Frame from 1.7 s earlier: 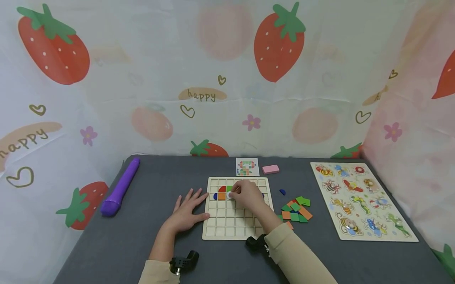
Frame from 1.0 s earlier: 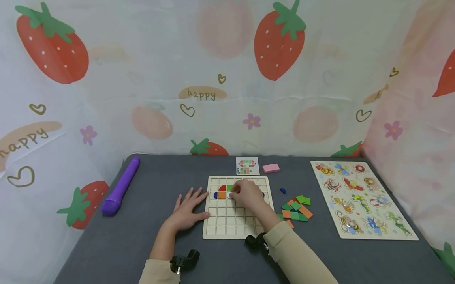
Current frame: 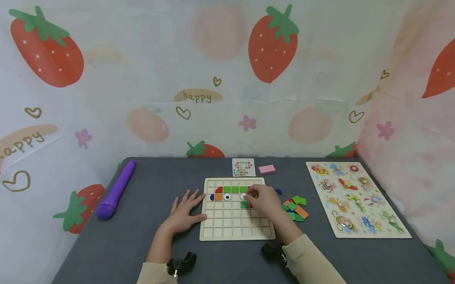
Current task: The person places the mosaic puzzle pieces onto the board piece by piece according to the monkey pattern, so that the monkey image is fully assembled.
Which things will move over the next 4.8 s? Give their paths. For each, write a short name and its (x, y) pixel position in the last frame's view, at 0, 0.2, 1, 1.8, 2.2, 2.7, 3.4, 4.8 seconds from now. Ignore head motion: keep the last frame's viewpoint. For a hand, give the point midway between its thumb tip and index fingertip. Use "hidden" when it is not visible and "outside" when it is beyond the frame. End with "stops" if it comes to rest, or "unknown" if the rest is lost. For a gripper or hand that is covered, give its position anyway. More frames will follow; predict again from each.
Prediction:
light green square tile: (296, 200) (296, 200) hidden (295, 198) (296, 197) (283, 190) (254, 192) (227, 205)
right hand: (241, 192) (248, 192) (277, 190) (286, 194) (286, 194) (277, 187) (250, 188) (224, 199)

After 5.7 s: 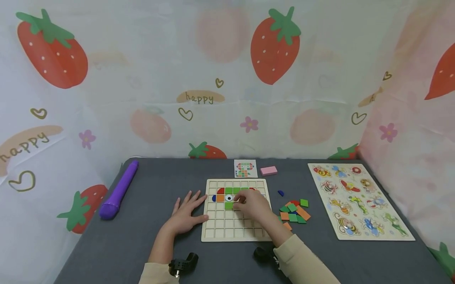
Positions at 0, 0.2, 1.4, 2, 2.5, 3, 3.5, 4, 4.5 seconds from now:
red quarter-circle tile: (294, 202) (294, 202) (294, 202) (296, 201) (288, 193) (266, 189) (248, 191) (228, 196) (221, 203)
right hand: (230, 200) (236, 198) (285, 192) (285, 197) (279, 191) (260, 184) (242, 188) (226, 192) (219, 197)

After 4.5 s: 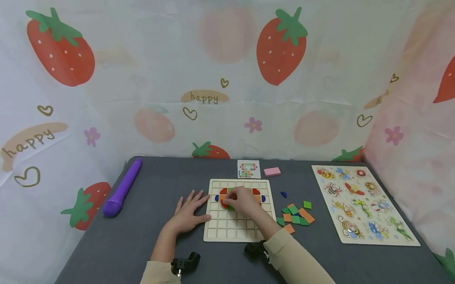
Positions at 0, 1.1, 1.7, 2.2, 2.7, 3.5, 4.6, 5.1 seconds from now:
orange square tile: (289, 229) (289, 229) (289, 229) (289, 229) (289, 229) (289, 229) (262, 210) (246, 207)
right hand: (222, 197) (226, 198) (241, 197) (257, 197) (273, 199) (281, 224) (256, 206) (243, 202)

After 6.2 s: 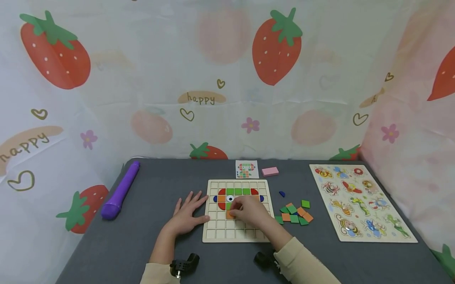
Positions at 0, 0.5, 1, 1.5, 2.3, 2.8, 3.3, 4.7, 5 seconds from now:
orange square tile: (286, 217) (286, 217) hidden hidden (285, 217) (285, 217) (285, 217) (266, 206) (248, 209)
right hand: (227, 208) (228, 208) (246, 203) (261, 202) (276, 212) (277, 213) (277, 214) (258, 203) (243, 203)

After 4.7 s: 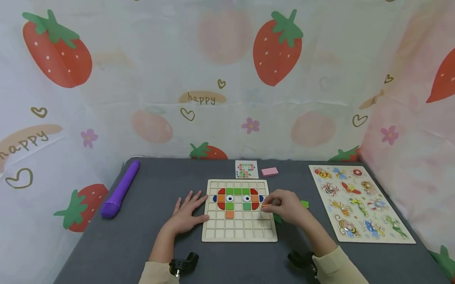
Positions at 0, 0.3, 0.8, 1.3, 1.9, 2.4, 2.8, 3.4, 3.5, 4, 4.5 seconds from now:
orange square tile: (265, 206) (248, 209) (239, 213) stops
right hand: (258, 203) (242, 203) (235, 206) (234, 209) (246, 205) (266, 201) (281, 202) (294, 208) stops

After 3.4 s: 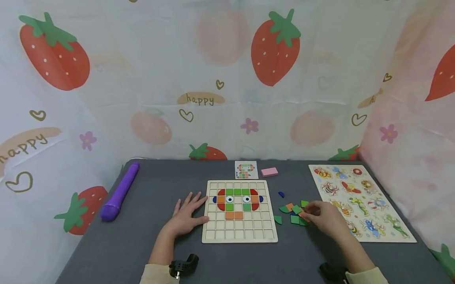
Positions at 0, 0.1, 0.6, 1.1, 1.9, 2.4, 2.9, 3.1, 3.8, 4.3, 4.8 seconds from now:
orange square tile: (305, 217) (305, 217) (304, 216) (304, 214) (282, 209) (266, 211) (251, 214) (246, 216) (239, 223) stops
right hand: (294, 208) (295, 209) (297, 212) (297, 211) (276, 205) (262, 205) (249, 208) (245, 210) (236, 216) (237, 217) (252, 209)

